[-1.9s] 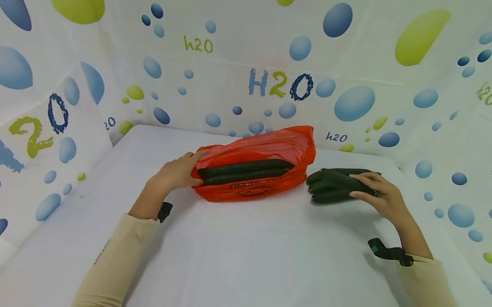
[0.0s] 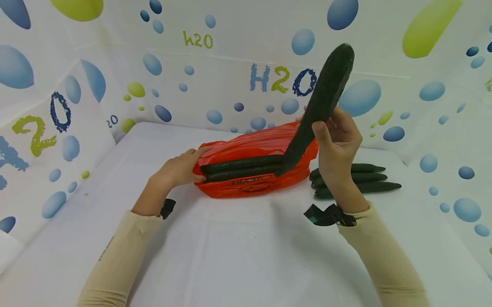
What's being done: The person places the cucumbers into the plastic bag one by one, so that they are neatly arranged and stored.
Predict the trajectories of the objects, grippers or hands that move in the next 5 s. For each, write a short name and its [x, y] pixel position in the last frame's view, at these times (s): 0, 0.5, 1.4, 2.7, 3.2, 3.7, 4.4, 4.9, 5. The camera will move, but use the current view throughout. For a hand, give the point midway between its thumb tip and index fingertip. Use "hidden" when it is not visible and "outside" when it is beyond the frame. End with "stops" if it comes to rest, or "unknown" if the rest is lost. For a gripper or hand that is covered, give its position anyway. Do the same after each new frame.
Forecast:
dark green cucumber: [318, 111] [294, 118] [254, 154] [243, 176] [244, 181] stops
right hand: [312, 114] [289, 119] [246, 155] [230, 179] [231, 184] [236, 183] [239, 178] [244, 179] [246, 181]

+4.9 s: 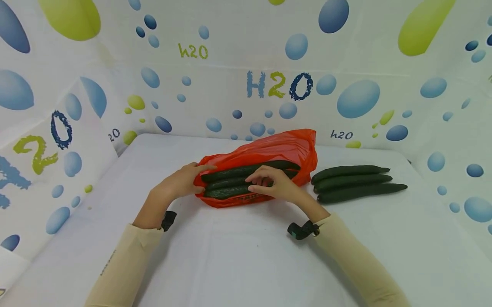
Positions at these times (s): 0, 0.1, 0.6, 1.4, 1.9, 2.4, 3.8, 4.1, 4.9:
dark green cucumber: [361, 191] [361, 191] [361, 191] [361, 191] [361, 191] [361, 191] [360, 195] [356, 193] [336, 181]
right hand: [243, 186] [245, 188] [259, 195] [302, 194] [328, 188] [332, 194] [337, 199] [332, 196] [319, 184]

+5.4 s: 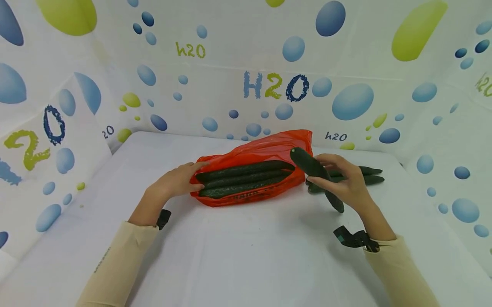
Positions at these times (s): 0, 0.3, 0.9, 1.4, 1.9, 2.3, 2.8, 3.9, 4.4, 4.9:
dark green cucumber: [320, 176] [312, 171] [299, 154] [289, 140] [273, 138] [266, 129] [255, 140] [248, 167] stops
right hand: [308, 172] [305, 161] [298, 145] [291, 133] [273, 131] [268, 124] [246, 135] [226, 166] [227, 171] [226, 171]

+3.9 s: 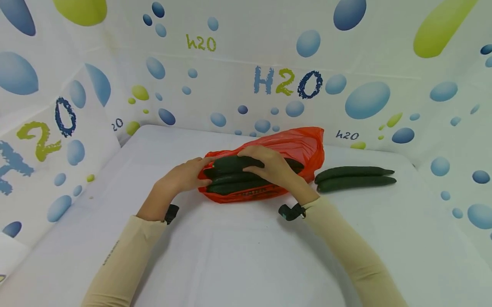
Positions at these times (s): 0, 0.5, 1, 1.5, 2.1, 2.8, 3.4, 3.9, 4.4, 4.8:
right hand: [235, 163] [235, 168] [234, 168] [235, 169] [244, 166] [268, 159] [302, 168] [331, 172] [336, 178] [339, 186]

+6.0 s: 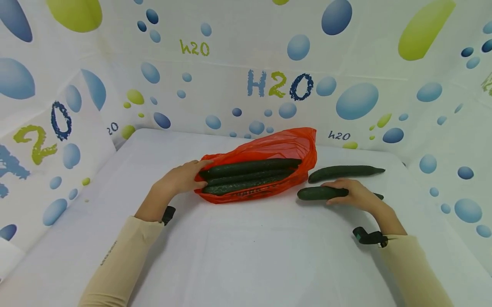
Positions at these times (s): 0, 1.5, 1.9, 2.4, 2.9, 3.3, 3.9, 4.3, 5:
dark green cucumber: [340, 194] [285, 169] [269, 163] [248, 158] [240, 155] [242, 163] [246, 171] [245, 176] [245, 175]
right hand: [318, 196] [274, 169] [261, 163] [241, 160] [227, 160] [229, 166] [234, 171] [232, 178] [232, 176]

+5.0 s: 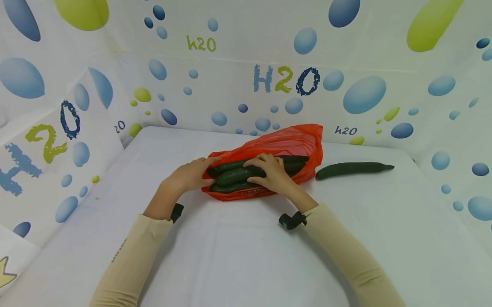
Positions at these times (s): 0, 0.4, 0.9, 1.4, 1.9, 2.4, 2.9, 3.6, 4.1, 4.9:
dark green cucumber: [354, 168] [354, 168] [354, 168] [354, 168] [354, 168] [354, 168] [354, 168] [354, 166] [354, 167] [348, 182]
right hand: [239, 173] [242, 173] [255, 170] [268, 170] [299, 165] [322, 168] [330, 170] [334, 168] [336, 170] [330, 182]

